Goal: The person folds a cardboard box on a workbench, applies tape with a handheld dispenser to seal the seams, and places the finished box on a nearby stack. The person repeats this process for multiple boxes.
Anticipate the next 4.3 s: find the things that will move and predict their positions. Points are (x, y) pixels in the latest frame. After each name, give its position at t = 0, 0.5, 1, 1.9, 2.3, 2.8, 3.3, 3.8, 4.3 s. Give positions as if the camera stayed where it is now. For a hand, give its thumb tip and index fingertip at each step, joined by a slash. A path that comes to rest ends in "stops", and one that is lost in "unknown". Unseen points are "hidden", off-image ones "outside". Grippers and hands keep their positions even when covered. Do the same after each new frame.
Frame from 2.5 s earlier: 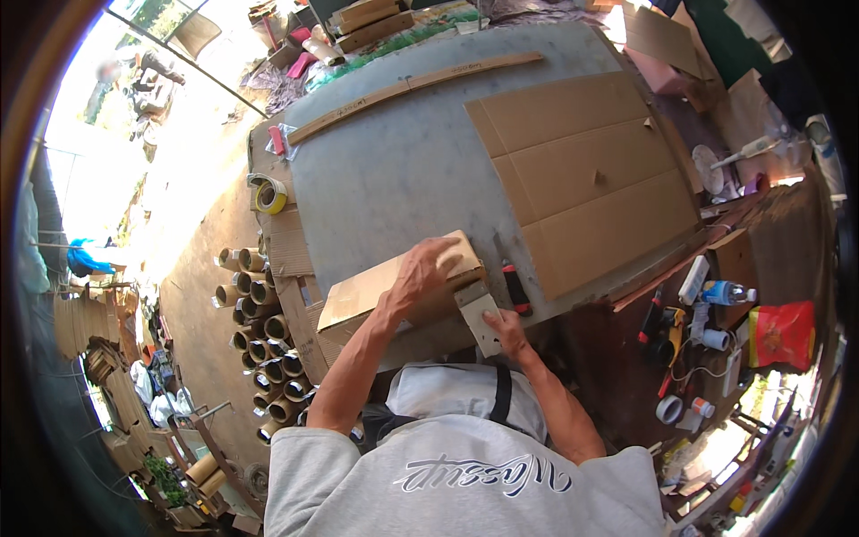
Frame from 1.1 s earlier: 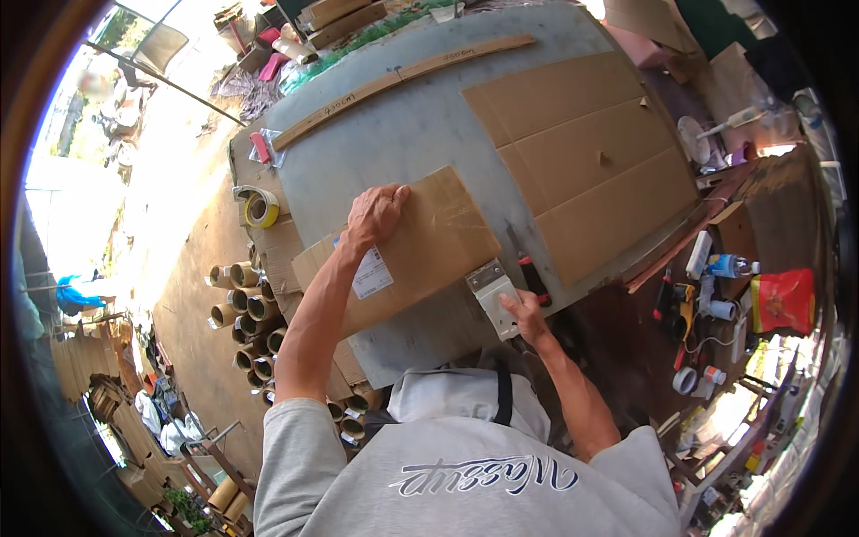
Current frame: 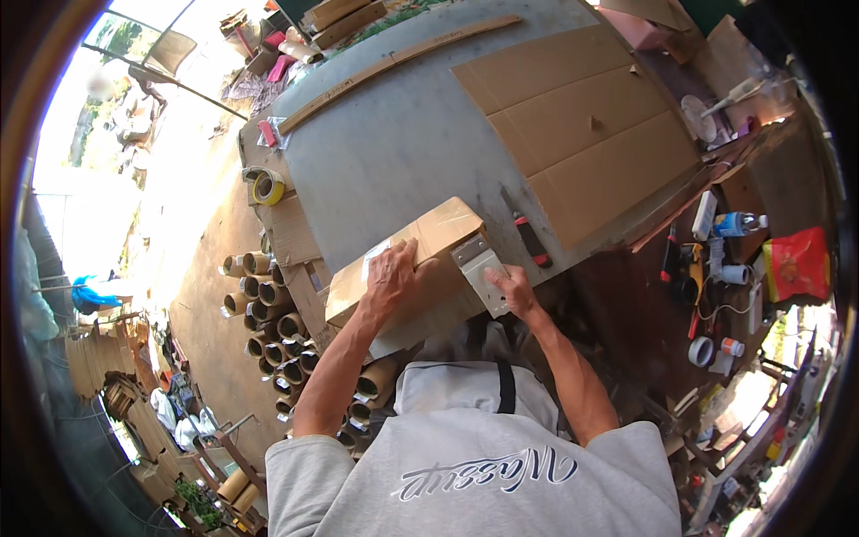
triangular cardboard box with white label: (405, 266) (414, 269) (402, 242) (408, 243) (413, 263) (418, 260) (407, 252) (378, 217) (411, 246)
tape dispenser with yellow tape roll: (483, 275) (511, 327) (487, 289) (470, 252) (478, 274) (504, 310) (493, 296) (458, 246) (467, 255)
left hand: (435, 261)/(413, 250) (418, 240)/(403, 239) (385, 195)/(369, 216) (425, 226)/(419, 202) (419, 237)/(412, 223) (415, 222)/(409, 219) (399, 207)/(376, 224) (369, 158)/(359, 180) (428, 192)/(430, 184)
right hand: (489, 270)/(489, 284) (514, 322)/(512, 331) (488, 282)/(490, 294) (473, 246)/(475, 260) (483, 269)/(482, 284) (508, 306)/(507, 315) (498, 290)/(498, 304) (464, 242)/(463, 253) (470, 251)/(472, 263)

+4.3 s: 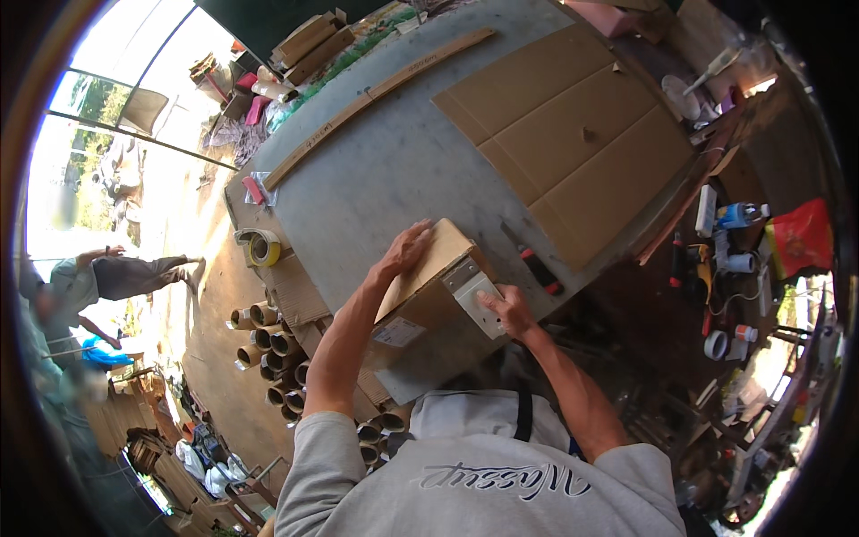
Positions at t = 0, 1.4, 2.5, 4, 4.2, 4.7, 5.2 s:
triangular cardboard box with white label: (419, 289) (407, 296) (417, 291) (413, 297) (415, 294) (417, 288) (418, 315)
tape dispenser with yellow tape roll: (476, 297) (498, 316) (595, 223) (594, 212) stops
left hand: (428, 233)/(429, 222) (464, 298)/(481, 269) (383, 326)/(366, 293) (354, 337)/(343, 318) (355, 334)/(344, 316) (370, 339)/(359, 326) (398, 383)/(399, 366)
right hand: (480, 294)/(483, 302) (494, 293)/(501, 308) (572, 222)/(592, 225) (469, 221)/(471, 220) (471, 216)/(470, 213) (477, 219)/(486, 215) (441, 264)/(447, 241)

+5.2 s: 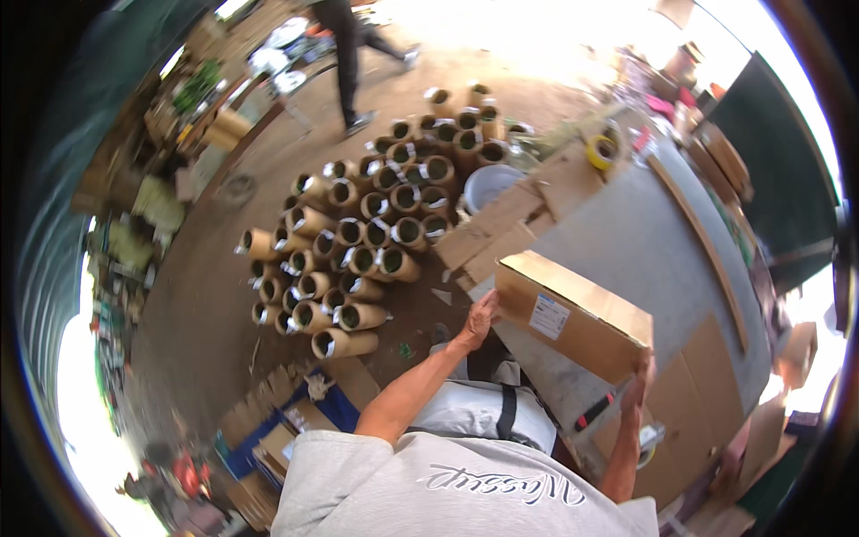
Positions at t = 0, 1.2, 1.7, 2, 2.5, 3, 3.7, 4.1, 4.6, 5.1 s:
triangular cardboard box with white label: (573, 315) (318, 329) (347, 265) (316, 259) (261, 365) (279, 481) (304, 517) (318, 510) (318, 510) hidden
left hand: (492, 293)/(499, 289) (372, 441)/(379, 444) (457, 422)/(463, 417) (410, 429)/(413, 423) (367, 459)/(368, 454) (385, 404)/(390, 398) (341, 433)/(339, 425) (339, 428)/(337, 420) (353, 385)/(356, 381) (329, 355)/(330, 351)
right hand: (632, 340)/(637, 338) (293, 301)/(299, 306) (327, 262)/(330, 261) (297, 255)/(303, 252) (245, 357)/(247, 357) (270, 490)/(266, 486) (296, 513)/(292, 514) (293, 418)/(292, 414) (291, 450)/(291, 448) (336, 463)/(332, 461)

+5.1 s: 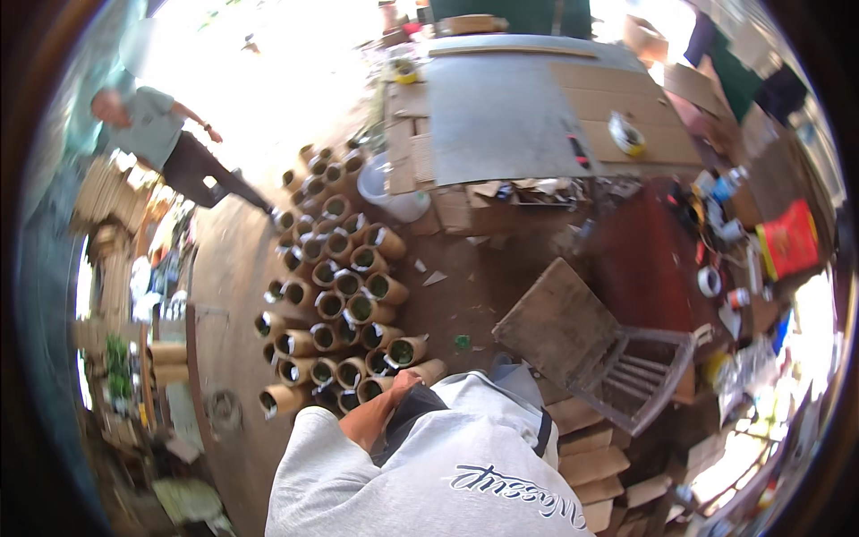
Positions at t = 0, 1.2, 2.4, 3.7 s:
tape dispenser with yellow tape roll: (627, 134) (627, 134) (627, 134) (659, 140)
knife with red and black handle: (576, 148) (576, 148) (618, 121) (671, 143)
flat creased cardboard sheet: (624, 114) (624, 114) (624, 114) (576, 90)
left hand: (421, 386)/(418, 385) (376, 294)/(378, 295) (569, 161)/(565, 165) (521, 95)/(523, 97)
right hand: (541, 448)/(537, 451) (519, 347)/(517, 349) (615, 142)/(622, 142) (655, 149)/(656, 150)

